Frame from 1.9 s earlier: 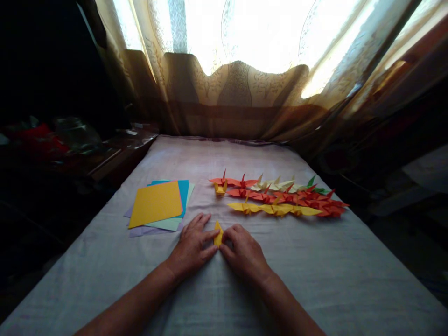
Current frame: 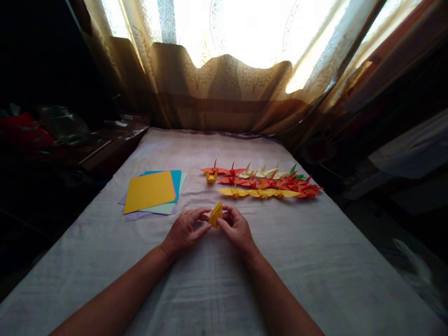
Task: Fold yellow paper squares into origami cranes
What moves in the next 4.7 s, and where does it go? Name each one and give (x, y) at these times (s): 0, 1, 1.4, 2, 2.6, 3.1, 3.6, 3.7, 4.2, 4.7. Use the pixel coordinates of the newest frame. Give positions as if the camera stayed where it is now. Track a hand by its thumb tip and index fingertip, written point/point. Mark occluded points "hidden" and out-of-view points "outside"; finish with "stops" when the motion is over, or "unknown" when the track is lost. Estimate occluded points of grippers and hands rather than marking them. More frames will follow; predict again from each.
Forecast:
partly folded yellow paper crane: (216, 216) (216, 215) (214, 215) (210, 216) (212, 216) (212, 219) (210, 222) stops
left hand: (208, 226)/(211, 212) (206, 223)/(209, 218) (203, 222)/(206, 221) (203, 218)/(202, 219) (205, 222)/(206, 215) (204, 223)/(207, 209) (202, 227)/(208, 215) stops
right hand: (217, 219)/(218, 209) (216, 218)/(215, 218) (213, 221)/(217, 207) (220, 221)/(222, 201) (218, 221)/(216, 215) (214, 225)/(215, 211) (216, 221)/(211, 216) (216, 222)/(211, 219) (217, 221)/(214, 224) (217, 222)/(211, 219)

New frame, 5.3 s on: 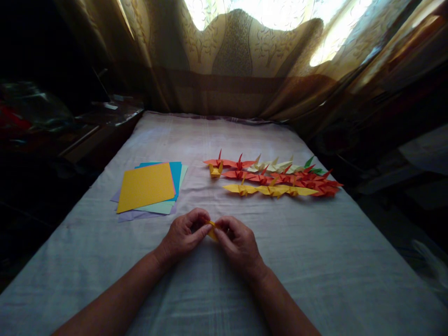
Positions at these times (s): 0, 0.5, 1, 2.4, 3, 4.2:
partly folded yellow paper crane: (213, 231) (215, 227) (218, 225) (221, 224) (222, 220) (218, 226)
left hand: (210, 226)/(207, 224) (213, 232)/(213, 221) (211, 228)/(215, 228) (213, 232)/(217, 229) (209, 219)/(206, 225) (213, 226)/(212, 224)
right hand: (217, 229)/(215, 230) (222, 223)/(219, 219) (225, 217)/(221, 216) (219, 252)/(222, 225) (229, 224)/(225, 212) (228, 219)/(226, 216)

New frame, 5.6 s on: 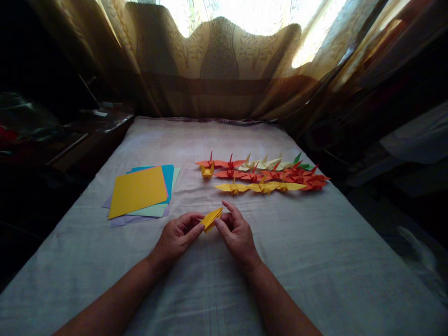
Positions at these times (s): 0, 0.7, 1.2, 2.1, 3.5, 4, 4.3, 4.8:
partly folded yellow paper crane: (211, 219) (212, 220) (213, 219) (213, 223) (209, 219) (209, 219) (210, 224) (207, 232)
left hand: (205, 227)/(206, 221) (203, 224)/(206, 220) (204, 227)/(205, 220) (199, 228)/(205, 225) (203, 230)/(202, 215) (204, 230)/(204, 214) (204, 232)/(205, 216) (200, 224)/(200, 207)
right hand: (216, 219)/(221, 202) (216, 220)/(220, 201) (216, 220)/(223, 200) (212, 228)/(212, 213) (213, 227)/(210, 228) (215, 227)/(213, 224) (214, 227)/(220, 206) (215, 240)/(207, 227)

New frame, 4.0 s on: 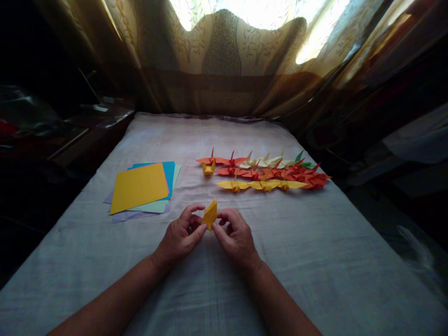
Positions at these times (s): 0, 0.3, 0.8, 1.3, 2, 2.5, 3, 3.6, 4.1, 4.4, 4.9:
partly folded yellow paper crane: (210, 216) (211, 220) (208, 228) (209, 233) (209, 233) (208, 228) stops
left hand: (205, 226)/(204, 210) (204, 228)/(206, 212) (201, 220)/(201, 204) (207, 219)/(207, 219) (205, 231)/(207, 228) (204, 221)/(204, 223) (204, 219)/(202, 223) (203, 219)/(200, 221) (204, 219)/(204, 219) (204, 219)/(204, 218) (205, 221)/(208, 222)
right hand: (216, 223)/(214, 221) (215, 224)/(221, 203) (216, 236)/(208, 223) (218, 231)/(210, 229) (212, 226)/(209, 227) (213, 218)/(214, 225) (212, 217)/(214, 223) (212, 218)/(214, 223) (213, 218)/(213, 220) (211, 217)/(213, 219) (219, 229)/(212, 224)

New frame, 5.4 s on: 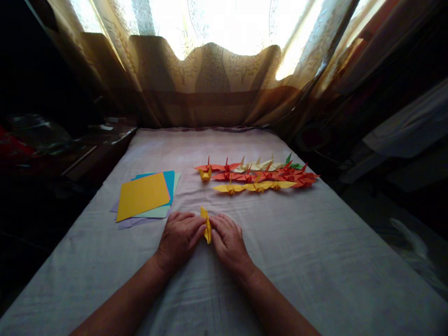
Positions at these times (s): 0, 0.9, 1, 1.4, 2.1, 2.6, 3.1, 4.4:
right hand: (215, 232)/(205, 221) (216, 225)/(216, 219) (217, 225)/(218, 219) (217, 224)/(216, 215) (218, 232)/(210, 228) (215, 227)/(213, 229) (216, 222)/(216, 226) (215, 222)/(215, 224)

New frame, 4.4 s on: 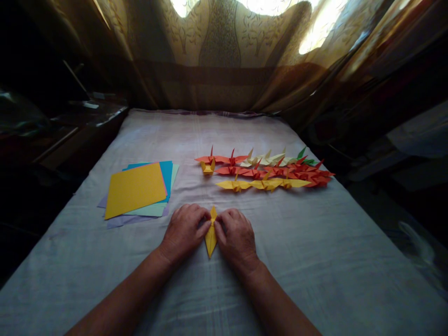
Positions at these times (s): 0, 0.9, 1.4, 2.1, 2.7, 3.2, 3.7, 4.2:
partly folded yellow paper crane: (211, 231) (210, 227) (206, 217) (213, 223) (214, 228) (219, 226) (218, 225) (218, 219)
left hand: (208, 223)/(207, 222) (206, 222)/(208, 221) (211, 217)/(207, 212) (205, 219)/(204, 198) (209, 226)/(215, 213) (209, 222)/(214, 216) (208, 220)/(213, 216) (207, 220)/(201, 192)
right hand: (216, 221)/(216, 224) (219, 226)/(214, 220) (217, 231)/(214, 215) (224, 223)/(214, 221) (223, 224)/(214, 216) (229, 231)/(217, 215) (223, 235)/(215, 217) (225, 223)/(225, 209)

